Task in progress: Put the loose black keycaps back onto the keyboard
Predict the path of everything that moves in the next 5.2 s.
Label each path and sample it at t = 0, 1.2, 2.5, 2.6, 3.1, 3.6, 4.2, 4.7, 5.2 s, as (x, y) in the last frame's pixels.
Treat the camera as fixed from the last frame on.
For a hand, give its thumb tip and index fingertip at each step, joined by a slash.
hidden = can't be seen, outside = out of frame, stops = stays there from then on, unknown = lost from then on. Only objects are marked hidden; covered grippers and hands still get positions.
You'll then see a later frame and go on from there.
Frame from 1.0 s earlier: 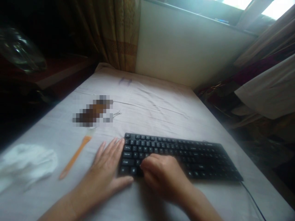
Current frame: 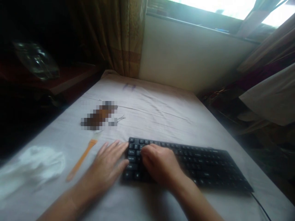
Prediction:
left hand: (124, 162)/(128, 145) (116, 152)/(118, 138) (118, 154)/(119, 141) unknown
right hand: (147, 154)/(144, 159) (138, 148)/(135, 153) (147, 166)/(144, 173) (148, 167)/(146, 173) (147, 174)/(145, 182) (139, 175)/(136, 181) (131, 159)/(130, 165) (134, 166)/(133, 172) (156, 126)/(152, 123)

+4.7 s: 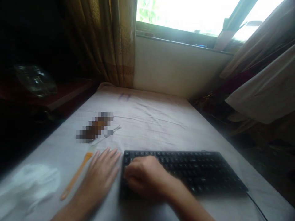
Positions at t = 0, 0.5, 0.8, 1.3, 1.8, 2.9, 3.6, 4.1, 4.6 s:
small pink cloth: hidden (150, 132) (152, 134) (152, 134) (153, 134) (108, 149) hidden hidden (94, 155)
left hand: (115, 167)/(121, 155) (118, 167)/(123, 155) (118, 169)/(123, 155) (120, 162)/(123, 152) (154, 136)/(154, 130) (105, 150)/(111, 147) (101, 153)/(108, 143) (103, 147)/(105, 140) (102, 147)/(101, 142)
right hand: (131, 177)/(129, 183) (151, 134)/(147, 131) (176, 131)/(174, 129) (201, 145)/(201, 153) (204, 135)/(202, 141) (202, 142)/(197, 143) (195, 145)/(191, 146) stops

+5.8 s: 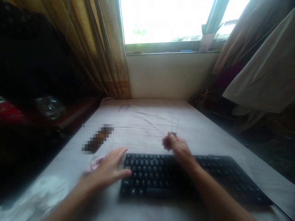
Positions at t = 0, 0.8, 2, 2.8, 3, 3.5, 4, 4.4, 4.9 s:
wire keycap puller with black handle: (174, 134) (173, 138) (158, 156) (155, 158) (155, 158) (155, 159) (154, 157) (158, 154) (157, 158)
left hand: (130, 171)/(128, 150) (134, 173)/(136, 157) (132, 179)/(137, 159) stops
right hand: (169, 131)/(163, 142) (160, 136)/(162, 145) (143, 155)/(143, 153) (142, 156)/(141, 155) (141, 156)/(141, 155) (141, 158)/(141, 157) (140, 154)/(141, 154) (141, 153)/(143, 151) (141, 156)/(142, 155)

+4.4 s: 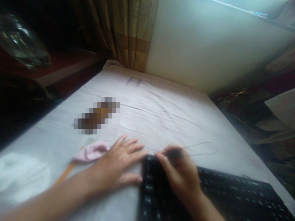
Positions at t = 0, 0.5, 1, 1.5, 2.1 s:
wire keycap puller with black handle: (175, 154) (171, 159) (162, 160) (163, 157) (168, 152)
right hand: (160, 153)/(164, 152) (159, 157)/(161, 158) (156, 156)/(155, 157) (155, 155)/(156, 156) (158, 152)/(162, 152)

